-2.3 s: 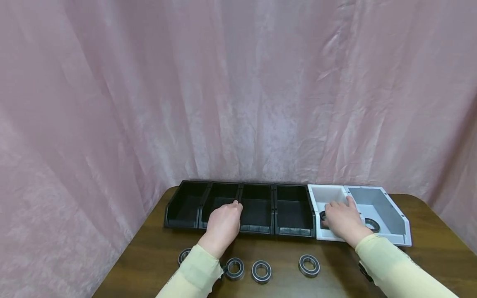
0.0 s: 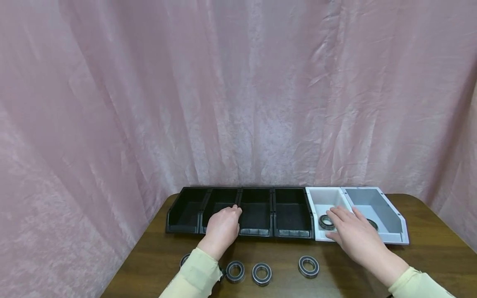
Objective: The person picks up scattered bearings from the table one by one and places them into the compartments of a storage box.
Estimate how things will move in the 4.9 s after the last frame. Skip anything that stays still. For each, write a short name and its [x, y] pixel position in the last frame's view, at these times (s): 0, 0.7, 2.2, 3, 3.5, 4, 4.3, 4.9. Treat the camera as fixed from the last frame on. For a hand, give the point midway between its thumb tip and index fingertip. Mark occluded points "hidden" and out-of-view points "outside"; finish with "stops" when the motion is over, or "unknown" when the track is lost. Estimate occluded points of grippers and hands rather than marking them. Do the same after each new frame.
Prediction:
right hand: [324, 223] [314, 243] [301, 266] stops

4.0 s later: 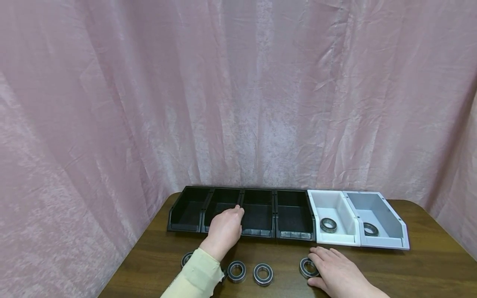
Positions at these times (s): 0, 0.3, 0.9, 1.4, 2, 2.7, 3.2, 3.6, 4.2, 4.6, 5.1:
metal ball bearing: [310, 267] [310, 267] [310, 268] [310, 265] [311, 256] [314, 238] [310, 230] [305, 220] [297, 212] [293, 209] [292, 210]
right hand: [305, 271] [304, 269] [305, 267] [305, 266] [307, 256] [309, 239] [306, 230] [301, 222] [294, 214] [290, 211] [289, 213]

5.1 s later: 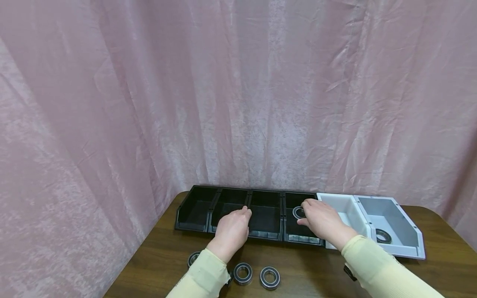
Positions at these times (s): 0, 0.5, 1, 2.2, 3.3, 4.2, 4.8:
metal ball bearing: [300, 213] [300, 214] [298, 216] [298, 221] stops
right hand: [298, 216] [298, 219] [296, 219] [296, 224] [297, 218] [308, 225] [312, 229]

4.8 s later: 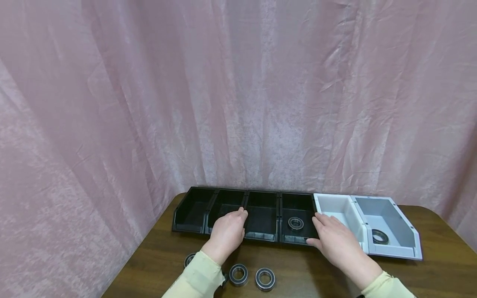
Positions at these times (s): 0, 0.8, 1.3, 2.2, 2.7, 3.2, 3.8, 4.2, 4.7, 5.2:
left hand: [243, 220] [243, 221] [250, 225] [270, 253] [272, 263] [271, 268] [269, 269] [269, 270] [266, 272] [265, 274]

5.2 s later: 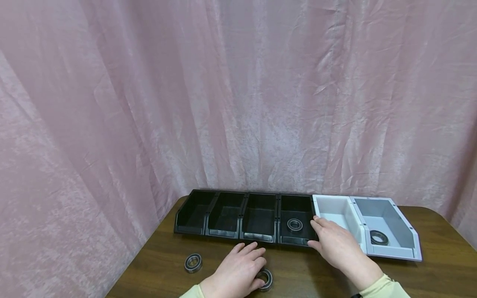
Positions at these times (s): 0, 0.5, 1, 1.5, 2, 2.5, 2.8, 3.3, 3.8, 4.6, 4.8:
metal ball bearing: [262, 279] [262, 279] [262, 279] [262, 279] [262, 279] [262, 269] [262, 259] [263, 239] [263, 223] [265, 206] [265, 204]
left hand: [263, 275] [267, 278] [264, 280] [264, 280] [263, 281] [263, 271] [263, 259] [263, 239] [262, 224] [263, 206] [263, 204]

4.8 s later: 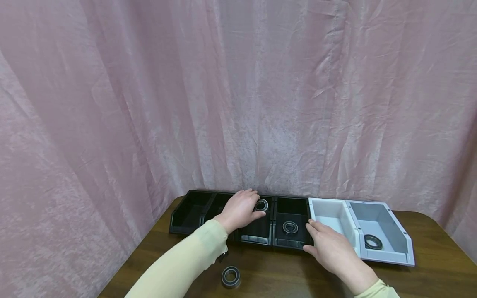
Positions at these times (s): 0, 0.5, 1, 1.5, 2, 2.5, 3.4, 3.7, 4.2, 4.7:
metal ball bearing: [261, 205] [260, 204] [262, 205] [263, 209] [261, 214] [260, 218] [259, 221] stops
left hand: [259, 206] [259, 207] [260, 208] [261, 212] [259, 215] [257, 219] [255, 224] [255, 226] [254, 228] [257, 223]

